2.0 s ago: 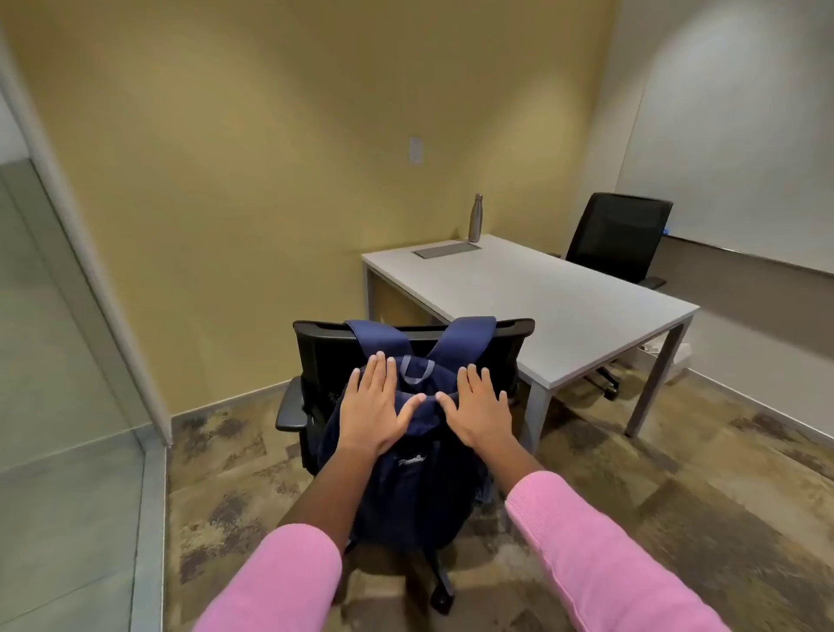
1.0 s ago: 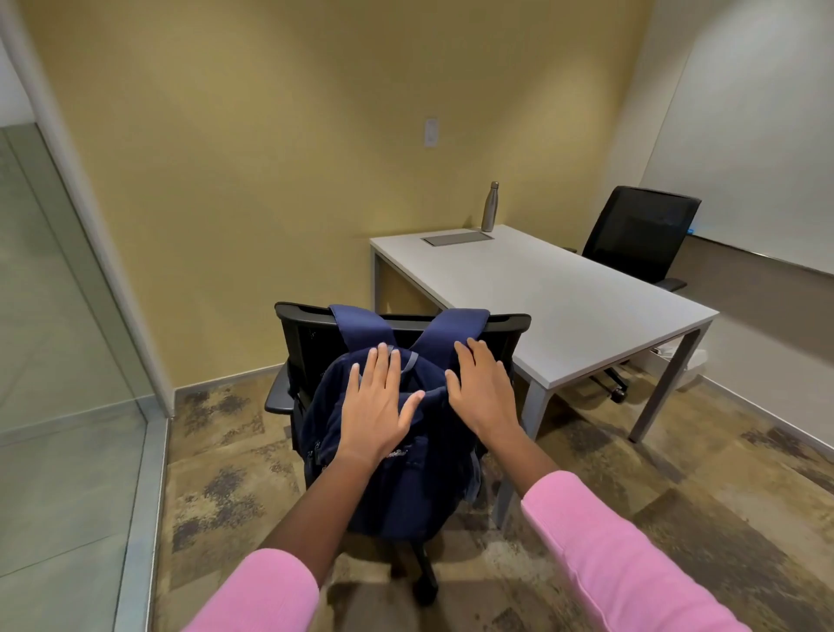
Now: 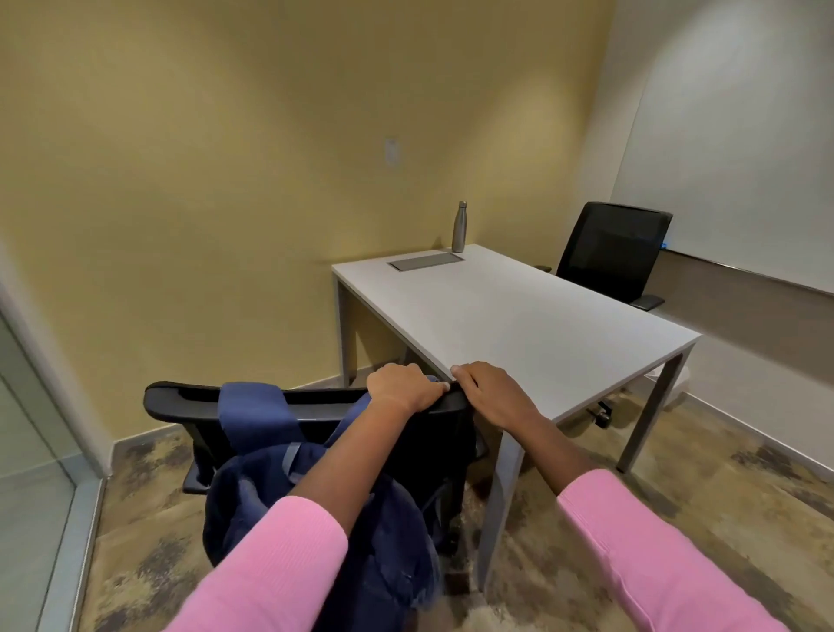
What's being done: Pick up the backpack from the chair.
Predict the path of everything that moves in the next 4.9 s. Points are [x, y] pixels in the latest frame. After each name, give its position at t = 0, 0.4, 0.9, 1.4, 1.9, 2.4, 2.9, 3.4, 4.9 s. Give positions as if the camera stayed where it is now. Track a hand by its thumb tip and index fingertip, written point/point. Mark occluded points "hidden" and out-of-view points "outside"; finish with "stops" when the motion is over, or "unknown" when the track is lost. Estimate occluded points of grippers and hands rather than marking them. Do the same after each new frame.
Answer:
navy blue backpack: [332, 528] [326, 537] [313, 543] [321, 544] [306, 542] [299, 544] [279, 554] [273, 560] [301, 580]
left hand: [443, 381]/[412, 382] [441, 380]/[438, 341] [456, 384]/[435, 343] [475, 392]/[459, 352] [465, 401]/[447, 356] [423, 444]/[405, 398] [402, 464]/[393, 386] [291, 562]/[304, 465] [251, 462]/[258, 408]
right hand: [456, 367]/[456, 390] [434, 355]/[431, 376] [423, 347]/[424, 368] [466, 363]/[450, 356] [464, 429]/[471, 390] [447, 464]/[461, 407] [405, 473]/[400, 398] [417, 514]/[393, 441] [329, 526]/[345, 489]

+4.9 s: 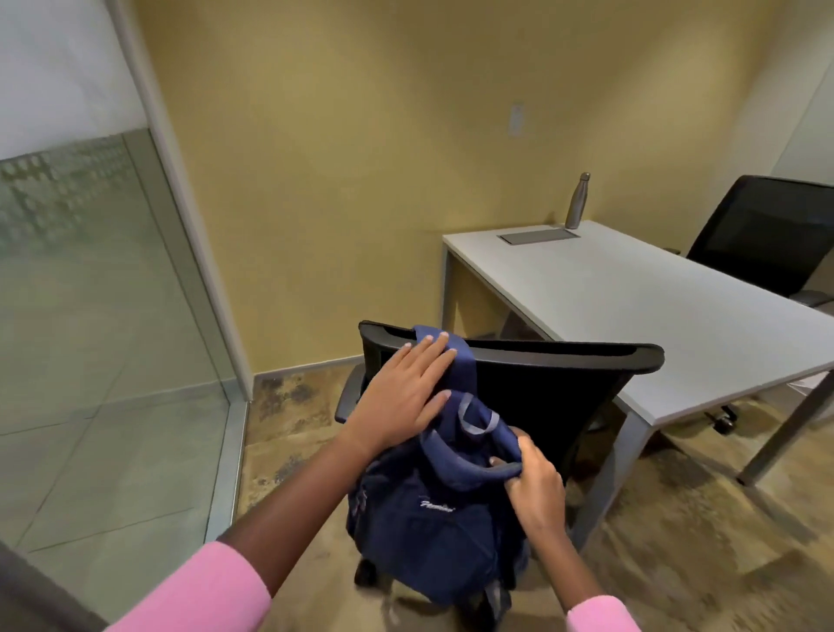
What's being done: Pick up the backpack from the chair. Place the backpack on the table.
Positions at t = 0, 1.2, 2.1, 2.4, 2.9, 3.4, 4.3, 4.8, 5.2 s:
navy blue backpack: [437, 506] [442, 488] [407, 514] [374, 499] [286, 448] [237, 371] [272, 281] [300, 232] [344, 220]
left hand: [450, 389]/[453, 347] [438, 332]/[434, 338] [373, 461]/[363, 400] [348, 456]/[305, 392] [247, 391]/[242, 366] [207, 310]/[206, 294] [234, 227]/[225, 216] [273, 187]/[269, 179] [323, 176]/[321, 167]
right hand: [494, 458]/[506, 431] [531, 452]/[524, 424] [476, 453]/[462, 417] [431, 442]/[417, 402] [354, 383]/[342, 348] [322, 308]/[332, 278] [324, 264]/[335, 258] [345, 221]/[357, 217] [384, 208]/[389, 204]

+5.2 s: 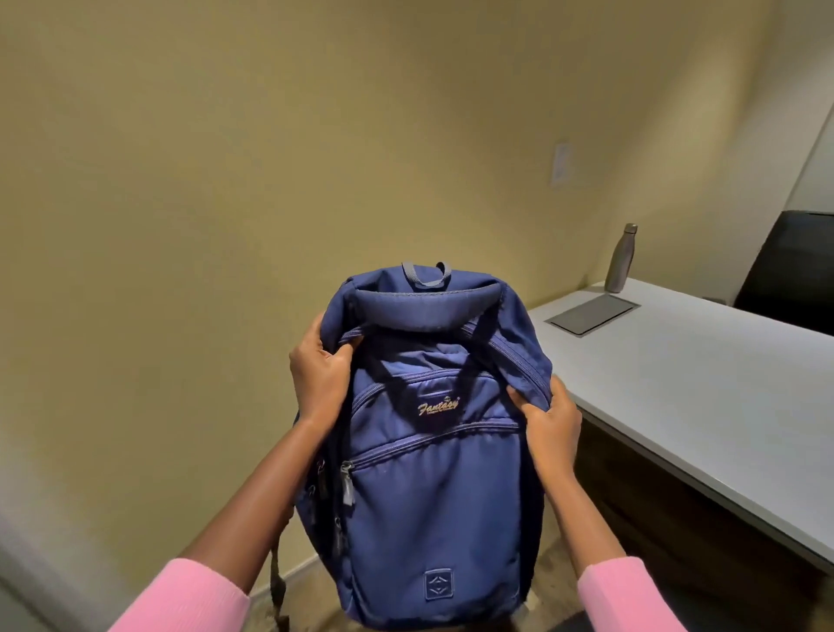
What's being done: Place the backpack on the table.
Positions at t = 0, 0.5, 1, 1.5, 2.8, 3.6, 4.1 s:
navy blue backpack: [430, 446] [466, 329] [501, 264] [523, 247] [521, 266] [519, 272] [524, 265]
left hand: [352, 339]/[344, 317] [420, 253]/[418, 216] [464, 194]/[455, 173] [498, 192]/[503, 169] [534, 313]/[526, 287] [542, 304]/[521, 278] [532, 305]/[516, 310]
right hand: [516, 392]/[522, 378] [535, 293]/[540, 280] [551, 216]/[561, 210] [565, 210]/[572, 203] [555, 289]/[573, 280] [545, 304]/[563, 298] [553, 314]/[566, 308]

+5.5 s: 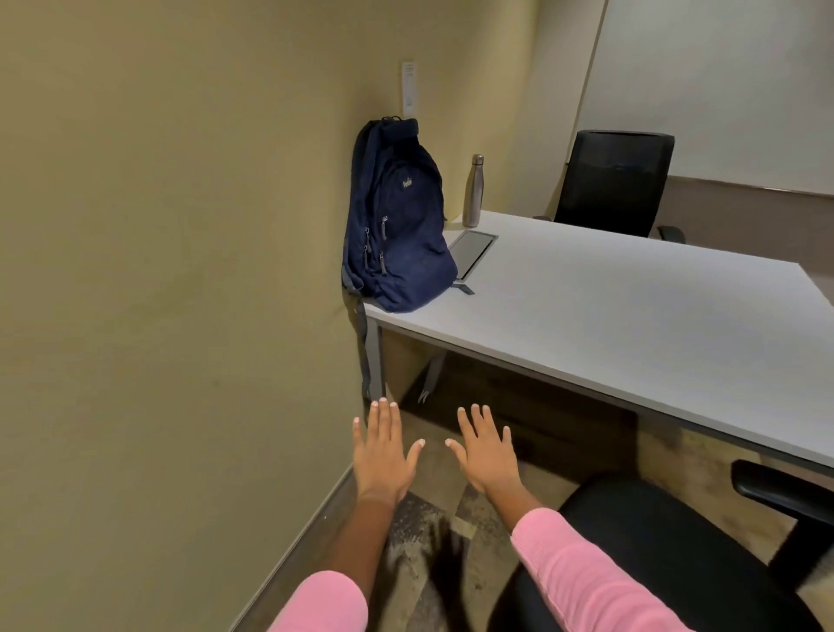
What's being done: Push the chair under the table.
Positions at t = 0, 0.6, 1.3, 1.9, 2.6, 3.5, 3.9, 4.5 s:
black office chair: [691, 567] [691, 567] [691, 567] [691, 567] [691, 567] outside outside hidden
left hand: [420, 435]/[389, 397] [464, 611]/[413, 550] outside outside outside outside outside unknown
right hand: [448, 438]/[462, 406] [502, 614]/[510, 552] outside outside unknown

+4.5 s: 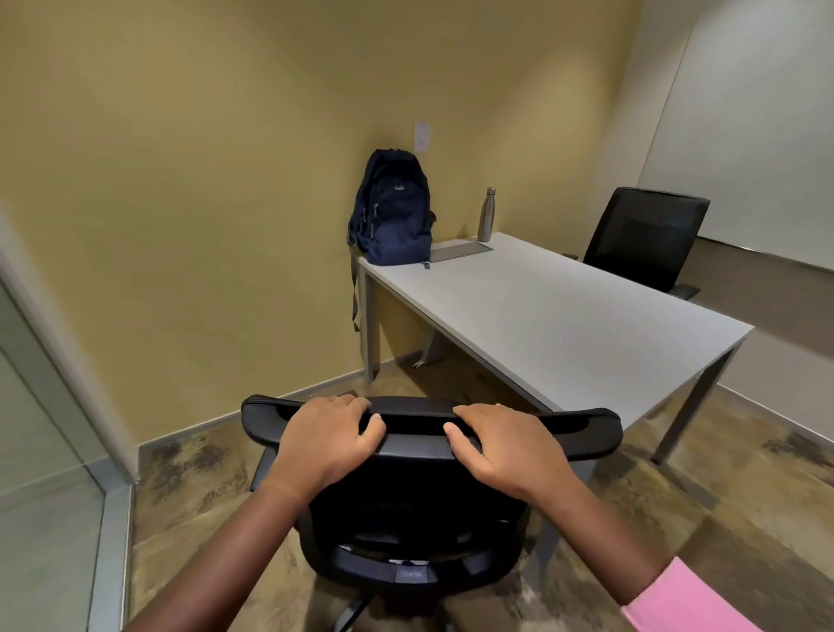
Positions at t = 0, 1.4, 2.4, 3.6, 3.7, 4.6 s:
black office chair: [420, 502] [416, 434] [424, 389] [449, 365] [448, 359] [444, 350]
left hand: [380, 410]/[369, 412] [361, 300]/[357, 307] [355, 252]/[357, 259] [382, 224]/[388, 230] [382, 222]/[389, 228] [366, 206]/[374, 222]
right hand: [445, 423]/[452, 416] [403, 309]/[407, 313] [379, 259]/[388, 273] [395, 230]/[404, 239] [395, 229]/[402, 240] [393, 227]/[395, 240]

